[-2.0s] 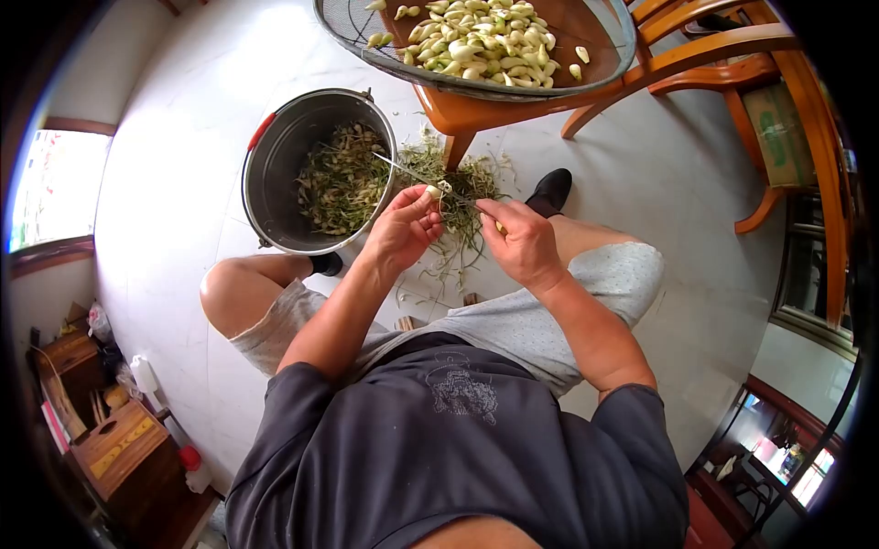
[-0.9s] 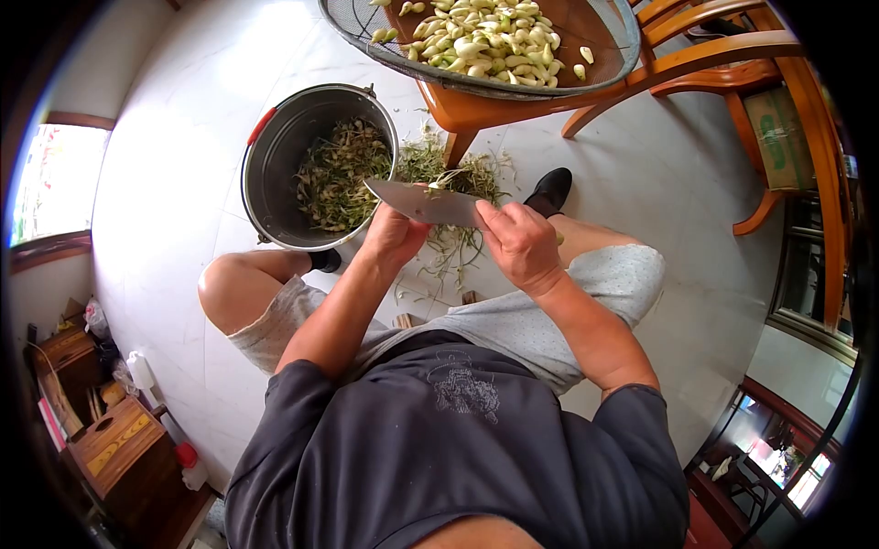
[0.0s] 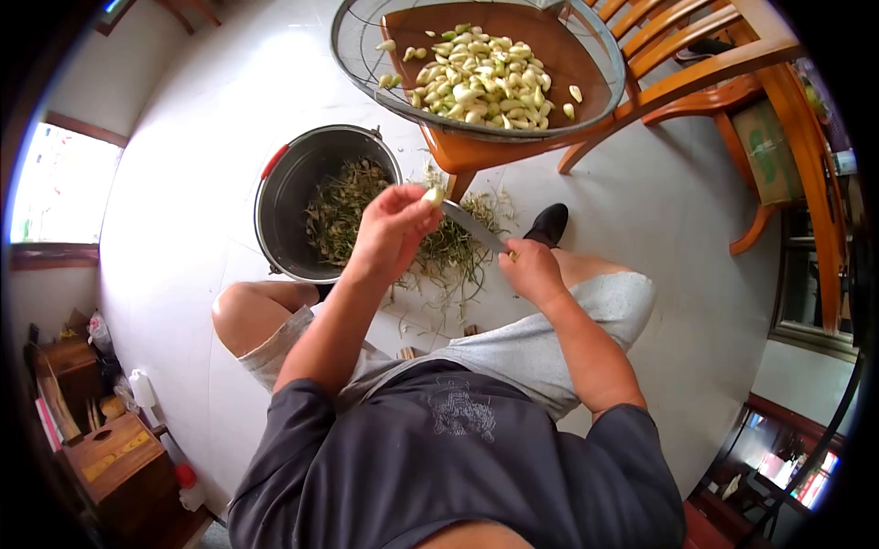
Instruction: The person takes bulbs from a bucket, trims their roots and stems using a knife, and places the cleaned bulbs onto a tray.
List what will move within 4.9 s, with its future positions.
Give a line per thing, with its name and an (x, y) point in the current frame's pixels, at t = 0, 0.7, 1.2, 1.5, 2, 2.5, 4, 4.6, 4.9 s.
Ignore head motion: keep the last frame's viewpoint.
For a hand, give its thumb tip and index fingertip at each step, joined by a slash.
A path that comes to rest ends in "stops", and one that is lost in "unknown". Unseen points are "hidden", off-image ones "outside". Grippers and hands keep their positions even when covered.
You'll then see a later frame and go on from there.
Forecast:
kitchen knife: (479, 231) (472, 236) (452, 237) (448, 237) (447, 238) (448, 240) (444, 243) (475, 237) (468, 222)
pale garlic bulb: hidden hidden hidden hidden hidden hidden hidden (433, 234) (414, 221)
left hand: (425, 199)/(424, 193) (335, 207)/(334, 216) (342, 231)/(330, 230) (337, 234)/(337, 233) (305, 211)/(298, 208) (339, 223)/(332, 226) (429, 240)/(437, 241) (435, 238)/(441, 234) (417, 225)/(420, 219)
right hand: (505, 255)/(505, 248) (497, 259)/(502, 253) (480, 258)/(484, 254) (478, 258)/(481, 254) (479, 260)/(478, 250) (479, 261)/(480, 253) (487, 264)/(479, 241) (503, 256)/(499, 243) (499, 252)/(497, 243)

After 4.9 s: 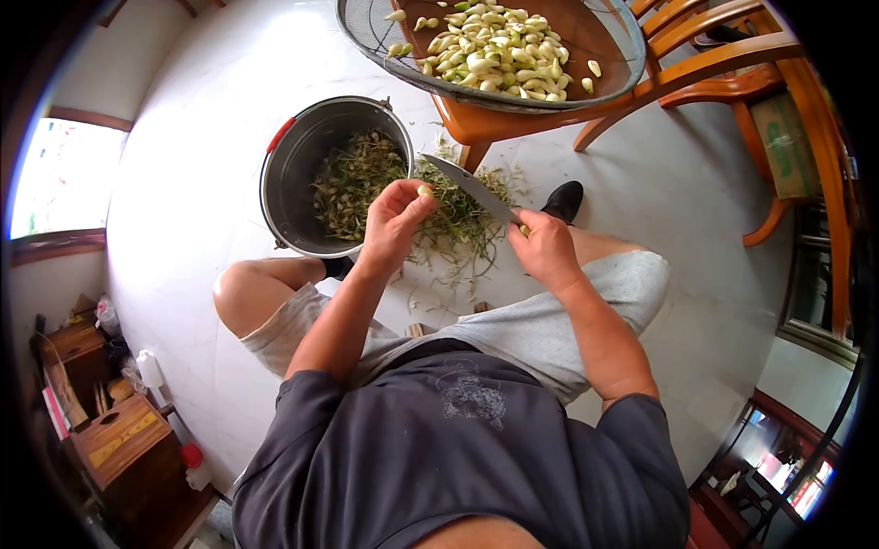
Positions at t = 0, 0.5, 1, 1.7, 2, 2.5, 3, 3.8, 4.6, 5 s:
kitchen knife: (481, 194) (470, 188) (453, 209) (485, 214) (475, 212) (452, 215) (444, 199) (441, 213) (463, 191) (455, 200)
pale garlic bulb: hidden hidden hidden hidden hidden hidden (341, 168) hidden (415, 197) (429, 200)
left hand: (427, 195)/(431, 188) (422, 193)/(414, 192) (435, 201)/(426, 201) (403, 13)/(404, 16) (318, 164)/(320, 170) (333, 194)/(331, 189) (346, 170)/(351, 180) (422, 213)/(424, 222) (412, 199)/(415, 191) (420, 200)/(424, 201)
right hand: (513, 225)/(511, 216) (502, 223)/(499, 208) (495, 235)/(491, 222) (514, 238)/(520, 235) (505, 237)/(509, 231) (482, 230)/(484, 224) (479, 225)/(476, 211) (489, 233)/(480, 219) (496, 226)/(493, 210) (490, 230)/(485, 214)

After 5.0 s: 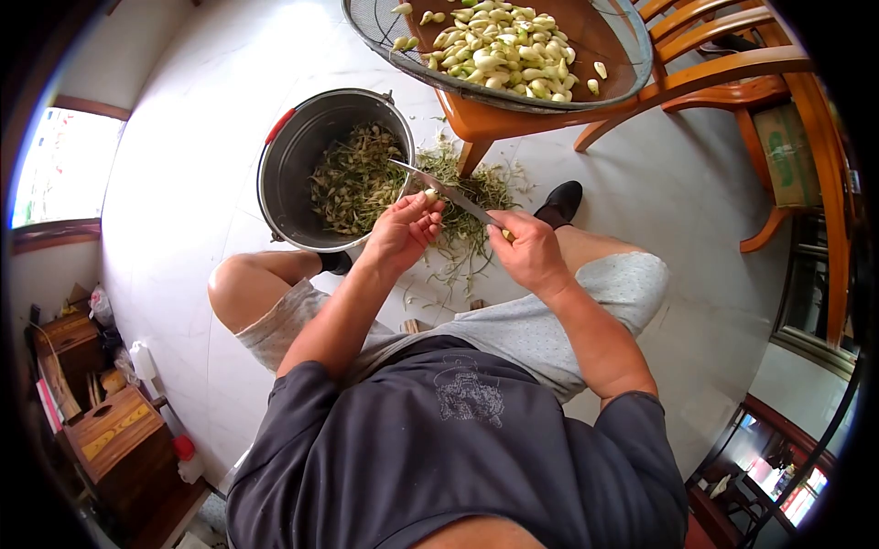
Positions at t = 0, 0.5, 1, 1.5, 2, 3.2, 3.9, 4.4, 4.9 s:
kitchen knife: (457, 198) (451, 206) (461, 206) (478, 203) (491, 200) (462, 210) (473, 206) (464, 190) (458, 200)
pale garlic bulb: (430, 196) (436, 210) (432, 204) (434, 131) hidden hidden hidden hidden hidden
pale garlic bulb: hidden hidden hidden hidden hidden hidden (303, 142) (400, 179) (411, 179)
left hand: (421, 196)/(426, 198) (429, 201)/(429, 203) (429, 201)/(428, 202) (425, 134)/(431, 128) (429, 129)/(445, 135) (324, 178)/(322, 183) (292, 135)/(302, 133) (400, 185)/(400, 181) (449, 201)/(449, 199)
right hand: (492, 228)/(487, 212) (490, 233)/(484, 213) (497, 235)/(489, 216) (509, 233)/(508, 224) (516, 228)/(521, 222) (485, 233)/(490, 222) (501, 234)/(502, 219) (503, 224)/(499, 209) (506, 227)/(502, 214)

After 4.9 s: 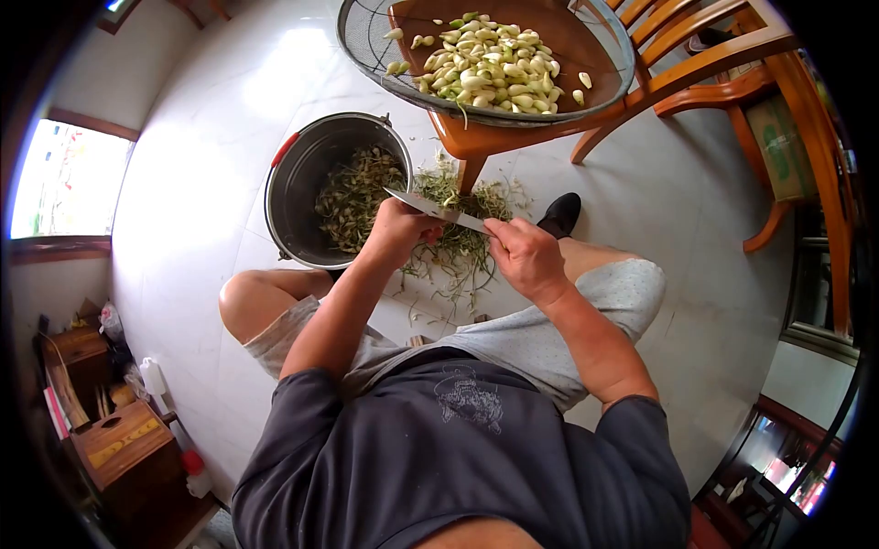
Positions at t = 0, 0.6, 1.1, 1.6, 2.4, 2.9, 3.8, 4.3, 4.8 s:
kitchen knife: (450, 215) (466, 193) (458, 198) (443, 217) (444, 222) (478, 213) (465, 218) (457, 220) (458, 206)
pale garlic bulb: (406, 197) (418, 196) (428, 203) hidden hidden (425, 184) hidden hidden hidden
left hand: (443, 217)/(443, 214) (413, 191)/(414, 192) (420, 198)/(423, 199) (430, 208)/(436, 204) (434, 210)/(429, 207) (418, 180)/(426, 190) (343, 219)/(341, 226) (340, 211)/(336, 214) (349, 193)/(360, 185)

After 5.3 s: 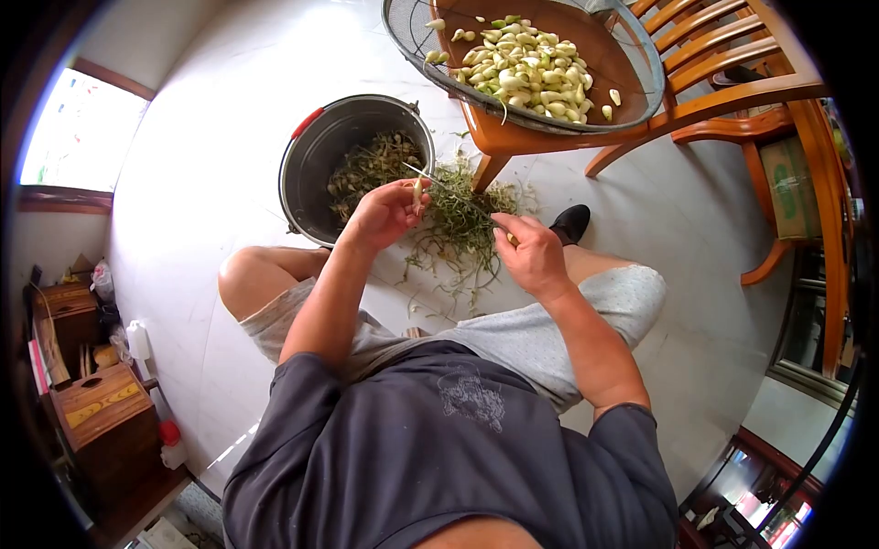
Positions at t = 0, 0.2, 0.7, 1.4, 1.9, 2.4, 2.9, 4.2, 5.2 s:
kitchen knife: (464, 200) (455, 202) (463, 213) (487, 191) (466, 204) (464, 213) (464, 215) (489, 214) (505, 212)
pale garlic bulb: (418, 194) (432, 204) (436, 200) (441, 194) (458, 208) hidden hidden hidden hidden
left hand: (411, 188)/(425, 183) (427, 196)/(435, 199) (439, 198)/(446, 203) (435, 196)/(436, 190) (448, 204)/(446, 201) (448, 204)/(450, 197) (451, 207)/(453, 200) (506, 110)/(510, 94) (341, 181)/(342, 186)
right hand: (501, 233)/(496, 219) (497, 234)/(492, 218) (507, 238)/(502, 223) (515, 227)/(512, 215) (507, 238)/(502, 220) (505, 244)/(500, 219) (506, 243)/(501, 220) (518, 244)/(520, 239) (527, 239)/(531, 230)

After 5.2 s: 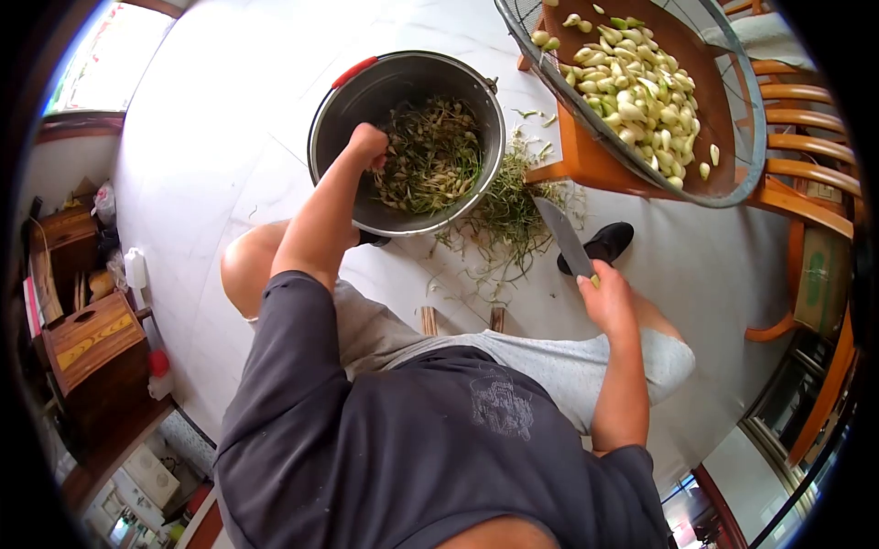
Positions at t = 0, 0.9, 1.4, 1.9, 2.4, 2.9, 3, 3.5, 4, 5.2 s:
kitchen knife: (569, 240) (560, 243) (547, 276) (549, 286) (586, 255) (587, 243) (587, 242) (553, 256) (550, 267) (570, 259)
pale garlic bulb: hidden (399, 129) (437, 160) (483, 202) (536, 255) (516, 223) (515, 218) (527, 241) hidden hidden
left hand: (383, 142)/(382, 149) (405, 131)/(407, 132) (526, 256)/(525, 264) (537, 269)/(539, 275) (536, 260)/(541, 252) (512, 223)/(509, 215) (514, 223)/(509, 216) (528, 233)/(523, 228) (518, 231)/(516, 227) (546, 36)/(533, 42)
right hand: (584, 279)/(589, 267) (579, 284)/(583, 270) (583, 313)/(589, 295) (585, 315)/(588, 298) (601, 292)/(602, 281) (600, 295)/(603, 280) (600, 296)/(603, 279) (582, 302)/(585, 284) (582, 303)/(586, 287) (590, 297)/(594, 294)

